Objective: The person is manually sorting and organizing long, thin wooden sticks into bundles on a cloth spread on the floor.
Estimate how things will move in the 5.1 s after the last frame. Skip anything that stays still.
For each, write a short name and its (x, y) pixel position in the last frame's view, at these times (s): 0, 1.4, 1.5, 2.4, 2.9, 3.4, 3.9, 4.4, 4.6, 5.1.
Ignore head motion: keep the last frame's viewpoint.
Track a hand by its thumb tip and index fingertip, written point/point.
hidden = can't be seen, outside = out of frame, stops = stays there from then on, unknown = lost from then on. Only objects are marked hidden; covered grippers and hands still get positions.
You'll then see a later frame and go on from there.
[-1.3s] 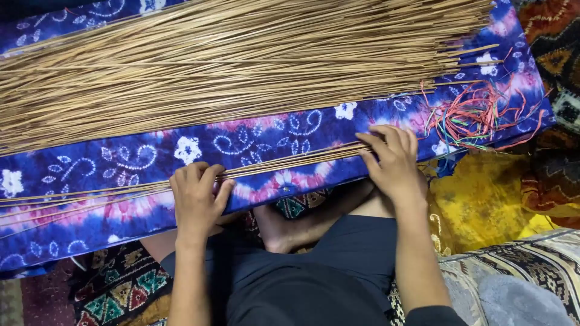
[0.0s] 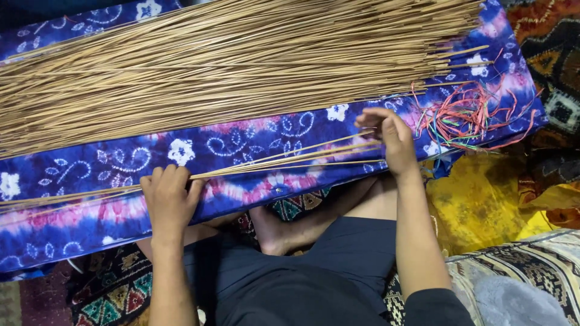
left hand: (206, 178)/(188, 183) (217, 173)/(210, 169) (216, 172)/(210, 170) (228, 171)/(207, 169) (227, 171)/(208, 168) (223, 166)/(208, 173) (226, 166)/(209, 175) (223, 168)/(210, 176) (241, 177)/(223, 172) (212, 165)/(204, 183)
right hand: (389, 116)/(364, 111) (374, 135)/(380, 109) (372, 139)/(380, 109) (373, 144)/(382, 109) (395, 122)/(387, 106) (382, 121)/(369, 109) (390, 116)/(360, 99) (407, 125)/(385, 108) (399, 124)/(394, 121) (400, 123)/(360, 123)

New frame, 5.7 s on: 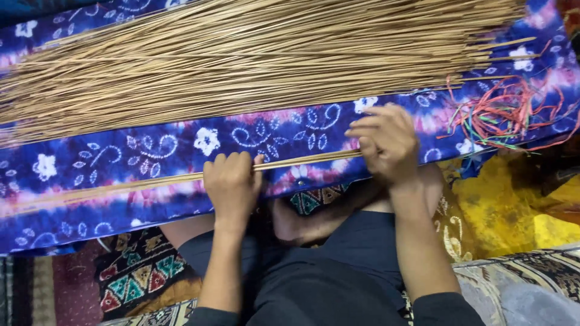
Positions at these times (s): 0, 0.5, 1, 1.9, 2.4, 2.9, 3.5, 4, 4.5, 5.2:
long thin wooden stick: hidden hidden hidden (259, 117) (256, 124) (267, 151) (294, 177) (336, 152) (345, 157) (340, 145)
left hand: (261, 156)/(248, 172) (245, 169)/(242, 162) (248, 170)/(245, 161) (238, 130)/(231, 120) (237, 131)/(229, 129) (205, 161)/(200, 173) (260, 189)/(249, 191) (239, 183)/(242, 180) (218, 183)/(220, 182) (208, 171)/(205, 174)
right hand: (359, 137)/(350, 134) (364, 142)/(364, 137) (364, 151)/(363, 140) (335, 111)/(335, 109) (343, 119)/(339, 117) (378, 142)/(361, 137) (308, 183)/(291, 176) (317, 166)/(312, 162) (313, 164)/(312, 162) (340, 145)/(342, 145)

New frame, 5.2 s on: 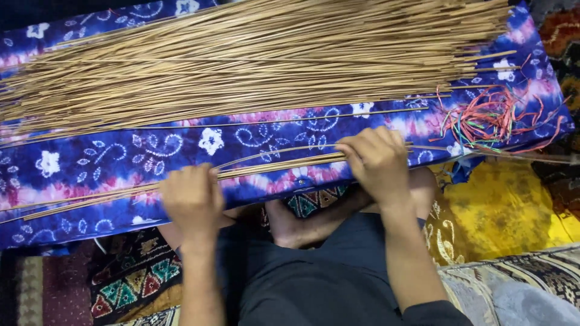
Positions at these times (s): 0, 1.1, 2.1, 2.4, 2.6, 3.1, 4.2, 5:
long thin wooden stick: (340, 145) (256, 172) (257, 164) (235, 185) (213, 173) (220, 162) hidden hidden
left hand: (213, 168)/(210, 171) (269, 171)/(256, 173) (219, 169)/(210, 181) (275, 177)/(266, 180) (231, 168)/(222, 170) (237, 161)/(230, 159) (249, 172)/(229, 168) (234, 163)/(222, 173)
right hand: (340, 145)/(342, 145) (317, 163)/(319, 162) (338, 153)/(337, 153) (305, 170)/(306, 168) (346, 153)/(346, 150) (371, 146)/(371, 142) (383, 162)/(386, 159) (416, 123)/(364, 111)

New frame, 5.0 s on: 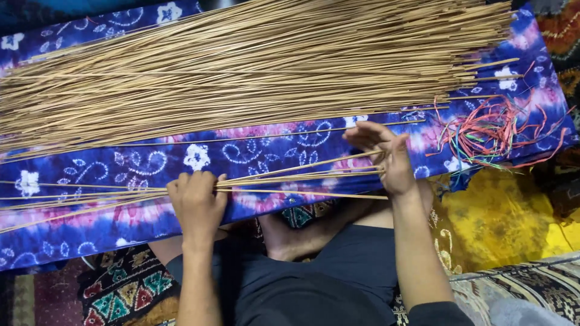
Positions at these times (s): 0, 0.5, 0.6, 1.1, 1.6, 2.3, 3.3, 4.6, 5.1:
small bundle of thin wooden sticks: (190, 187) (207, 191) (211, 192) (197, 192) (195, 192) (197, 192) (198, 197) (194, 190) (194, 190)
long thin wooden stick: (219, 139) (219, 139) (219, 139) (219, 139) (219, 139) (219, 139) (219, 139) (219, 139) (232, 150)
left hand: (227, 176)/(214, 188) (258, 186)/(246, 182) (243, 184)/(233, 189) (219, 176)/(208, 189) (232, 177)/(218, 190) (252, 186)/(230, 187) (238, 194)/(217, 198) (248, 169)/(238, 162) (238, 152)/(232, 149)
right hand: (414, 134)/(359, 121) (424, 129)/(402, 117) (437, 133)/(417, 136) (407, 137)/(378, 148) (419, 142)/(373, 120) (409, 140)/(377, 128) (441, 141)/(405, 127) (360, 148)/(357, 138) (357, 142)/(356, 141)

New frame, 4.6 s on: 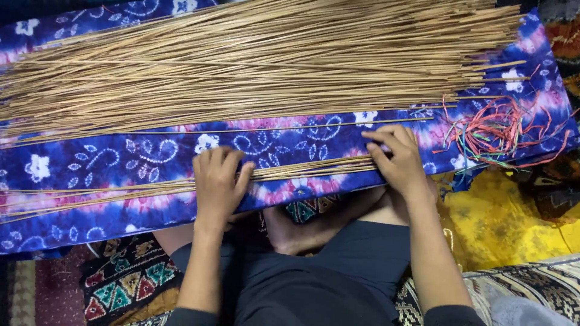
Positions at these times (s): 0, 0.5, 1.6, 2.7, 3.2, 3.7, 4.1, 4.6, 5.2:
long thin wooden stick: (228, 130) (239, 144) (229, 185) (200, 204) (236, 208) (315, 187) (194, 209) (172, 200) (175, 195)
left hand: (254, 164)/(244, 157) (244, 147)/(238, 144) (227, 179)/(219, 181) (232, 204)/(230, 207) (258, 207)/(246, 188) (268, 198)/(262, 197) (258, 192)/(254, 189) (228, 188)/(223, 186) (247, 188)/(244, 182)
right hand: (366, 145)/(364, 135) (363, 140)/(362, 138) (358, 159)/(355, 158) (310, 188)/(308, 188) (293, 191)/(289, 196) (283, 194)/(280, 193) (287, 187)/(285, 184) (333, 176)/(329, 176) (330, 179)/(333, 169)

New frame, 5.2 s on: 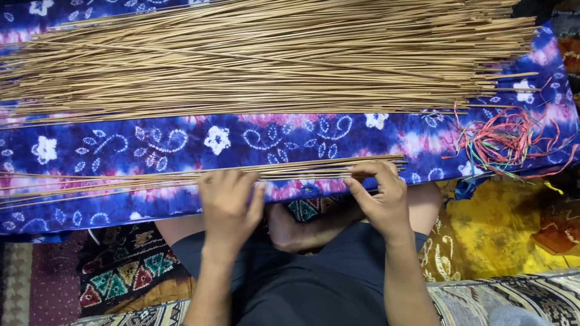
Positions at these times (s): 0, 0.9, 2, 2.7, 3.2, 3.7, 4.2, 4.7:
long thin wooden stick: (195, 184) (198, 162) (187, 166) (191, 160) (186, 171) (184, 178) (191, 169) (193, 174)
left hand: (262, 182)/(260, 176) (318, 162)/(317, 172) (314, 170)/(313, 171) (288, 166)/(286, 172) (287, 168)/(282, 167) (291, 174)/(287, 170) (289, 170)/(277, 166) (296, 180)/(288, 169)
right hand: (345, 178)/(350, 169) (348, 176)/(345, 175) (356, 173)/(347, 175) (355, 174)/(347, 175) (348, 175)/(346, 163) (343, 177)/(348, 164) (361, 174)/(355, 167) (340, 178)/(342, 175)

